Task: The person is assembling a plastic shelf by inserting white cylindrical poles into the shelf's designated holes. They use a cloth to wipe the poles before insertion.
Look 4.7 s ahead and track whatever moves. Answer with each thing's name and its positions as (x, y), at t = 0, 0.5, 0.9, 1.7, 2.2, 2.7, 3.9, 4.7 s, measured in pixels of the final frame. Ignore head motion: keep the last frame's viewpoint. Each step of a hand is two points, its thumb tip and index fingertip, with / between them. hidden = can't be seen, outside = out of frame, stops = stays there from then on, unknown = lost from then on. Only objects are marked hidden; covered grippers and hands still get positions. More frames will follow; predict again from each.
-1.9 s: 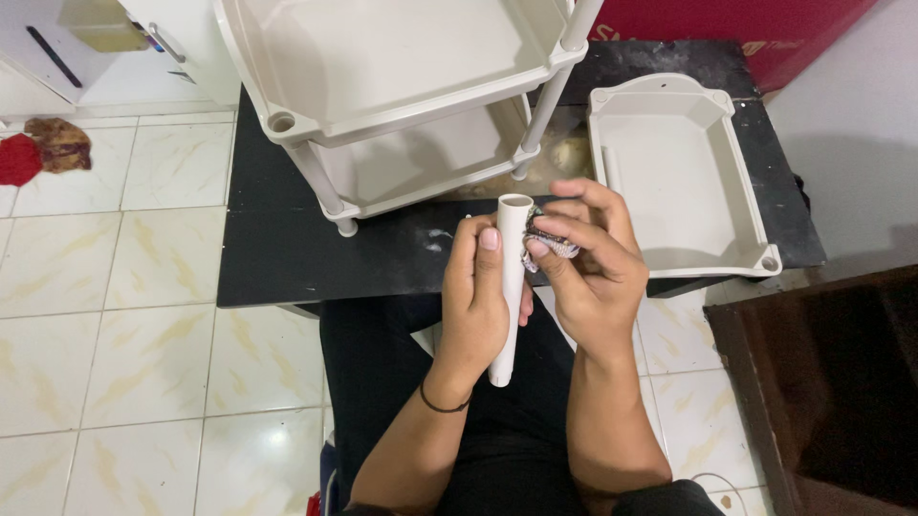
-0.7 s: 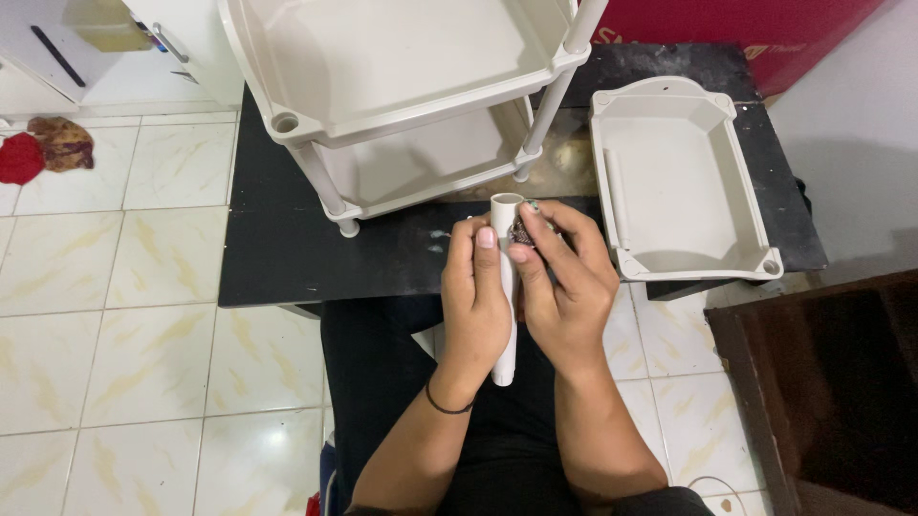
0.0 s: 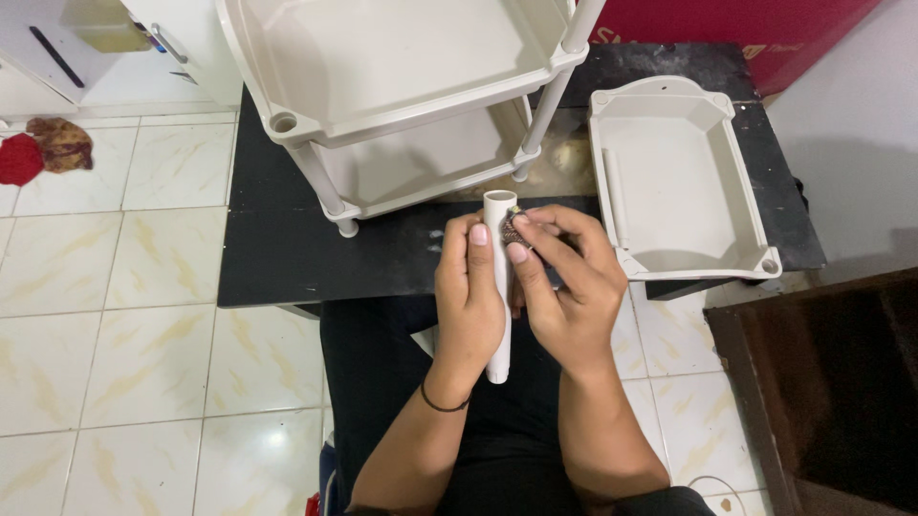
white plastic pole: (499, 287) (506, 289) (506, 292) (502, 289) (499, 288) (507, 287) (508, 275) (514, 269)
small dark patterned cloth: (518, 234) (537, 221) (539, 223) (537, 249) (525, 248) (536, 247) (546, 256) (554, 251)
left hand: (478, 231)/(506, 229) (488, 230)/(519, 231) (477, 234)/(518, 235) (482, 228)/(509, 225) (475, 231)/(504, 231) (485, 231)/(512, 227) (503, 245)/(507, 210) (508, 247)/(511, 207)
right hand: (513, 242)/(522, 217) (533, 231)/(538, 210) (531, 239)/(535, 218) (518, 263)/(513, 243) (515, 258)/(509, 236) (524, 252)/(521, 229) (524, 254)/(523, 236) (536, 248)/(539, 228)

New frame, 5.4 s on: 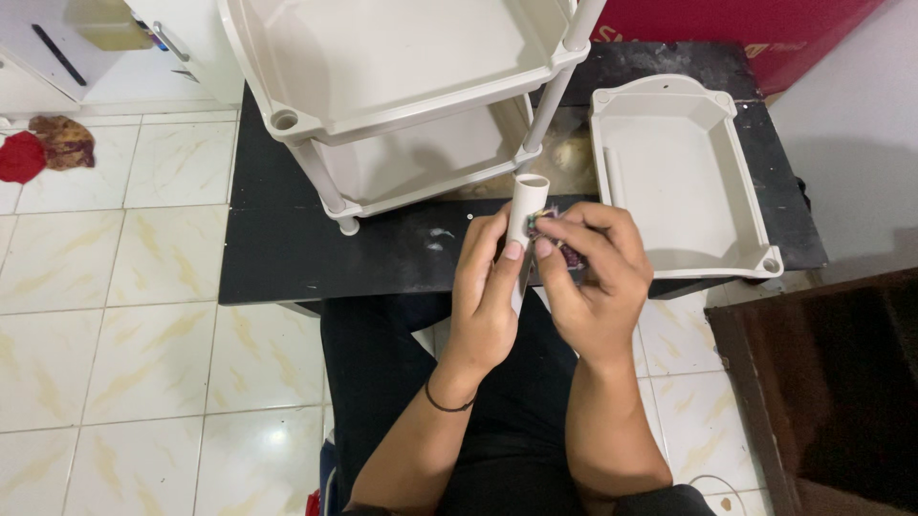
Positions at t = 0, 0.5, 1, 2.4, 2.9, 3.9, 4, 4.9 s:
right hand: (541, 241)/(545, 219) (544, 241)/(551, 221) (557, 231)/(562, 213) (541, 241)/(546, 221) (554, 232)/(558, 212) (540, 244)/(545, 223) (555, 231)/(560, 210) (548, 237)/(554, 217)

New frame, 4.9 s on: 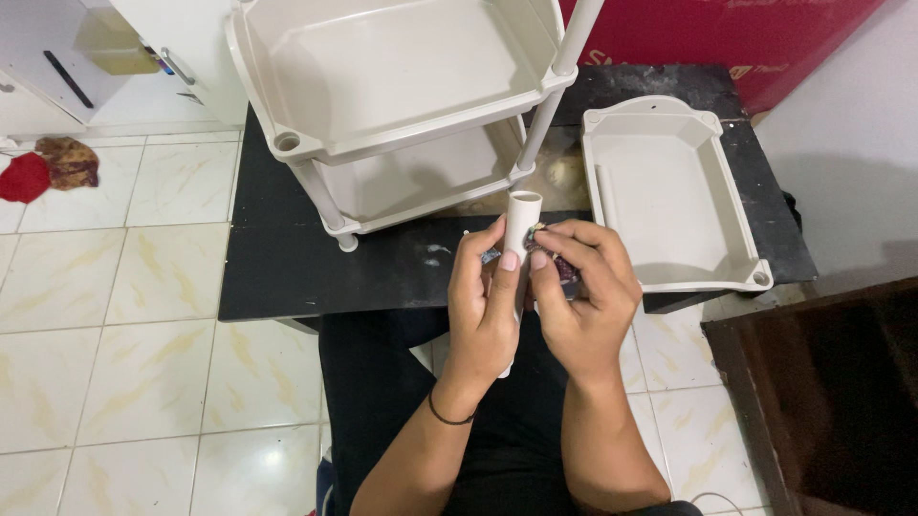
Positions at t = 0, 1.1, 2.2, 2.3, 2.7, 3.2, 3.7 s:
white plastic pole: (514, 284) (513, 289) (548, 245) (565, 256) (579, 250) (575, 246) (577, 253)
small dark patterned cloth: (554, 257) (557, 254) (561, 253) (570, 265) (545, 254) (537, 256) (535, 265)
left hand: (512, 256)/(513, 223) (500, 252)/(516, 227) (484, 240)/(500, 220) (489, 237)/(506, 240) (509, 242)/(513, 246) (508, 247)/(518, 252) (505, 242)/(519, 251)
right hand: (542, 253)/(547, 234) (544, 248)/(547, 230) (557, 268)/(545, 225) (565, 278)/(549, 238) (538, 278)/(538, 234) (539, 268)/(533, 240) (534, 269)/(527, 243)

